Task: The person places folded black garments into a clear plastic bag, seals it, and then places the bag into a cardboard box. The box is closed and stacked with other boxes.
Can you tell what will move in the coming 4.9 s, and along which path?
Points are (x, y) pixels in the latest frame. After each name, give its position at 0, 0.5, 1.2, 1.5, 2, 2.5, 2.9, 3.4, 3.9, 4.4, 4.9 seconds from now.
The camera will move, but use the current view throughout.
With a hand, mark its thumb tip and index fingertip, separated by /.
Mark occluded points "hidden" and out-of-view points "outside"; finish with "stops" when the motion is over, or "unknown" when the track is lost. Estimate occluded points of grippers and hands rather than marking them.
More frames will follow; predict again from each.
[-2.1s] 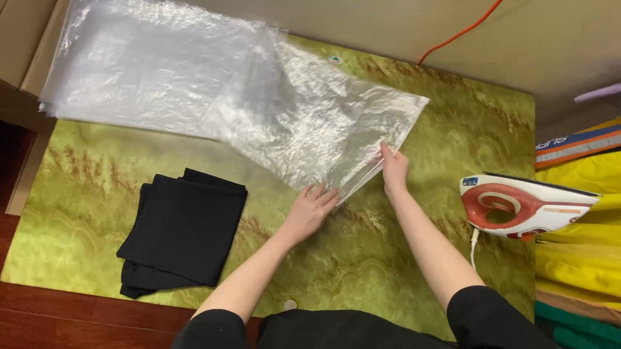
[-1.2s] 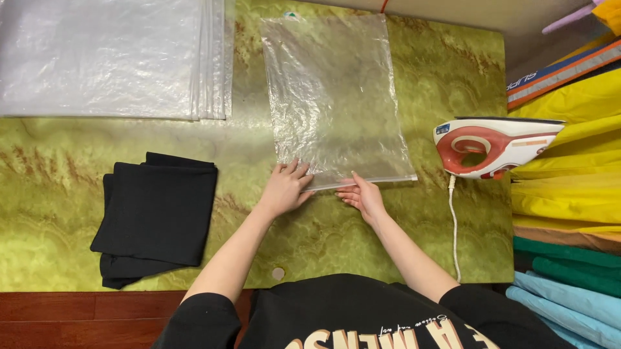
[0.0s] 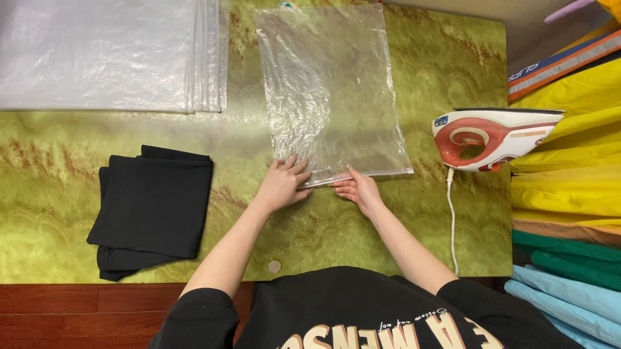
clear plastic zip bag: (332, 92) (331, 93) (327, 89) (322, 90) (353, 105) (343, 121) (354, 119) (359, 107) (348, 113) (338, 100) (325, 91)
left hand: (308, 192)/(310, 176) (307, 188)/(310, 178) (303, 163)/(302, 165) (300, 157)/(299, 146) (331, 183)/(333, 161) (334, 166)/(325, 138) (327, 166)/(325, 137) (330, 165)/(327, 134) (320, 111)/(311, 94) (297, 86)/(307, 71) (293, 65)/(310, 43)
right hand: (349, 167)/(340, 177) (348, 167)/(340, 177) (336, 181)/(346, 164) (337, 154)/(345, 158) (339, 146)/(347, 156) (329, 156)/(340, 166) (329, 165)/(346, 181) (326, 172)/(343, 191) (310, 172)/(327, 183) (303, 174)/(317, 186) (301, 171)/(315, 185)

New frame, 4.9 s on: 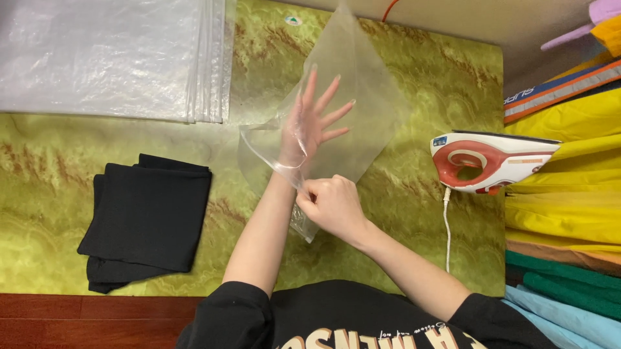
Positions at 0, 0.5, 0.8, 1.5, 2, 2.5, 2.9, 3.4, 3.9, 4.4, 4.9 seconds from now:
clear plastic zip bag: (328, 116) (334, 124) (334, 126) (334, 129) (334, 130) (333, 125) (335, 123) (336, 122) stops
folded black garment: (147, 220) (147, 220) (147, 220) (143, 226) (178, 218) (206, 209) (213, 210) (216, 213) (221, 212) (229, 209) (222, 211)
left hand: (297, 89)/(314, 67) (318, 173)/(322, 144) (323, 157)/(324, 138) (208, 227)/(184, 223) (224, 200)/(221, 207) (185, 209)/(147, 224) (192, 207)/(162, 219) (196, 201)/(182, 203) (201, 200)/(189, 203) (205, 201)/(198, 201) (199, 213)/(197, 210)
right hand: (301, 194)/(315, 209) (301, 191)/(319, 204) (306, 170)/(326, 185) (297, 166)/(315, 183) (295, 170)/(312, 185) stops

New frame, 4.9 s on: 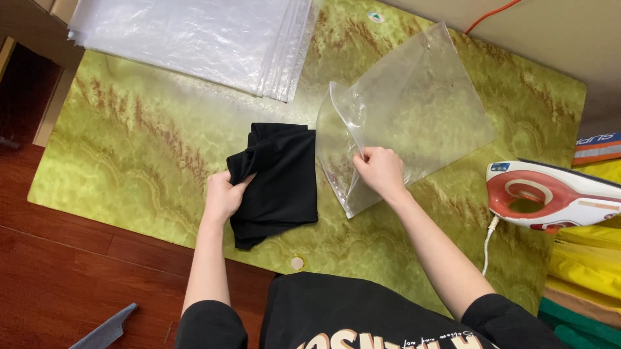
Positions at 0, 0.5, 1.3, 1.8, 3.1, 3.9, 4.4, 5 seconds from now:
folded black garment: (276, 180) (267, 184) (272, 186) (299, 183) (308, 157) (325, 151) (321, 154) (327, 152)
left hand: (253, 177)/(252, 175) (234, 167)/(205, 154) (303, 149)/(301, 139) (332, 152)/(326, 147) (337, 204)/(348, 174) (362, 178)/(370, 161) (294, 167)/(267, 156) (313, 145)/(303, 144)
right hand: (352, 159)/(362, 173) (354, 161)/(364, 175) (353, 160)/(363, 171) (349, 161)/(360, 172) (355, 194)/(367, 203) (354, 191)/(366, 201) (342, 176)/(361, 182) (336, 135)/(345, 143)

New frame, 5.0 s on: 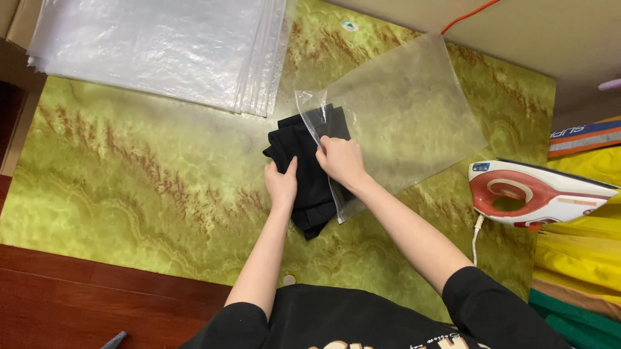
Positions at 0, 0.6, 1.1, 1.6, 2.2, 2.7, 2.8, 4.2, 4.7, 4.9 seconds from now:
folded black garment: (310, 165) (336, 157) (332, 157) (341, 153) (366, 131) (367, 127) (367, 127) (443, 95) stops
left hand: (296, 159)/(286, 158) (319, 140)/(312, 141) (317, 187)/(302, 191) (337, 183)/(325, 188) (363, 154)/(346, 164) (358, 168)/(335, 132) (357, 166)/(337, 131) (434, 121)/(422, 92) (421, 144)/(420, 106) (377, 137)/(372, 116)
right hand: (318, 148)/(328, 156) (320, 148)/(331, 158) (336, 196)/(349, 205) (338, 196)/(349, 205) (343, 195)/(356, 203) (344, 192)/(355, 201) (343, 192)/(355, 201) (363, 181)/(379, 188) (361, 184)/(378, 191) (359, 178)/(368, 190)

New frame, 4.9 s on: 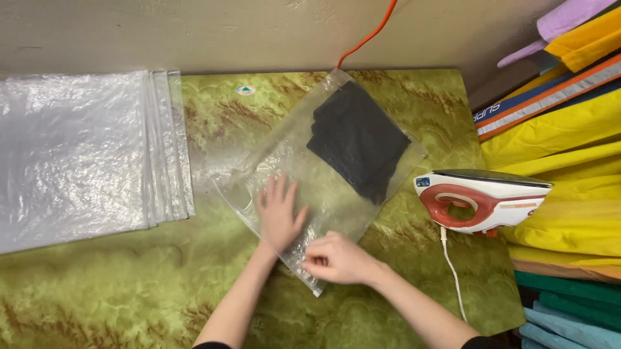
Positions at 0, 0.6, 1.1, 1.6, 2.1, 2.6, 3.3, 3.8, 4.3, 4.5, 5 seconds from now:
clear plastic zip bag: (320, 179) (327, 181) (329, 178) (330, 178) (331, 176) (329, 174) (326, 172) (328, 186) stops
left hand: (308, 203)/(297, 181) (282, 198)/(261, 175) (278, 204)/(256, 184) (277, 207)/(255, 186) (277, 206)/(256, 184) (276, 204)/(255, 183) (276, 207)/(255, 186) (289, 247)/(271, 221) (303, 290)/(291, 264) (296, 293)/(286, 284) (307, 291)/(307, 297)
right hand: (301, 265)/(316, 273) (317, 143)/(325, 119) (365, 136)/(380, 118) (368, 148)/(385, 129) (321, 128)/(330, 102) (354, 113)/(371, 98) (361, 160)/(377, 142) (359, 228)/(366, 210) (325, 293)/(322, 296) (323, 291)/(320, 295) (328, 295)/(323, 300)

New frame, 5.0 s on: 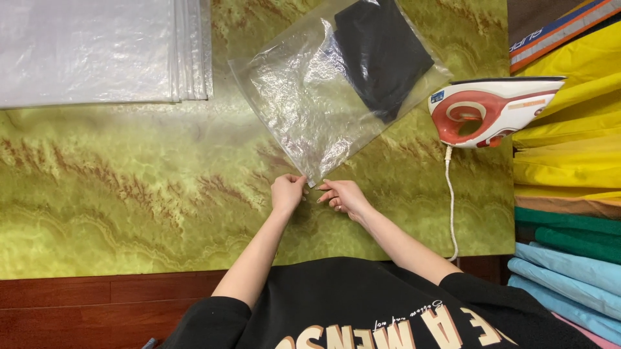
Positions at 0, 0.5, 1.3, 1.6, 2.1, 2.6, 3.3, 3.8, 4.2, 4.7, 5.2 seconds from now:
clear plastic zip bag: (340, 78) (340, 77) (342, 78) (342, 78) (344, 78) (344, 79) (345, 79) (351, 82) (354, 85) (354, 91) (354, 91)
left hand: (307, 179)/(306, 186) (308, 177)/(308, 181) (317, 177)/(318, 191) (317, 174)/(318, 188) (318, 173)/(318, 185) (317, 170)/(319, 181) (321, 174)/(321, 184) (304, 153)/(306, 164) (272, 124)/(277, 135) (240, 108)/(245, 120) (243, 109)/(247, 121)
right hand: (324, 179)/(320, 187) (320, 176)/(316, 187) (322, 176)/(321, 184) (321, 176)/(320, 187) (320, 177)/(325, 185) (321, 176)/(328, 185) (322, 179)/(327, 187) (331, 180)/(341, 190) (346, 185)/(358, 197) (358, 193)/(373, 206) (362, 192)/(373, 207)

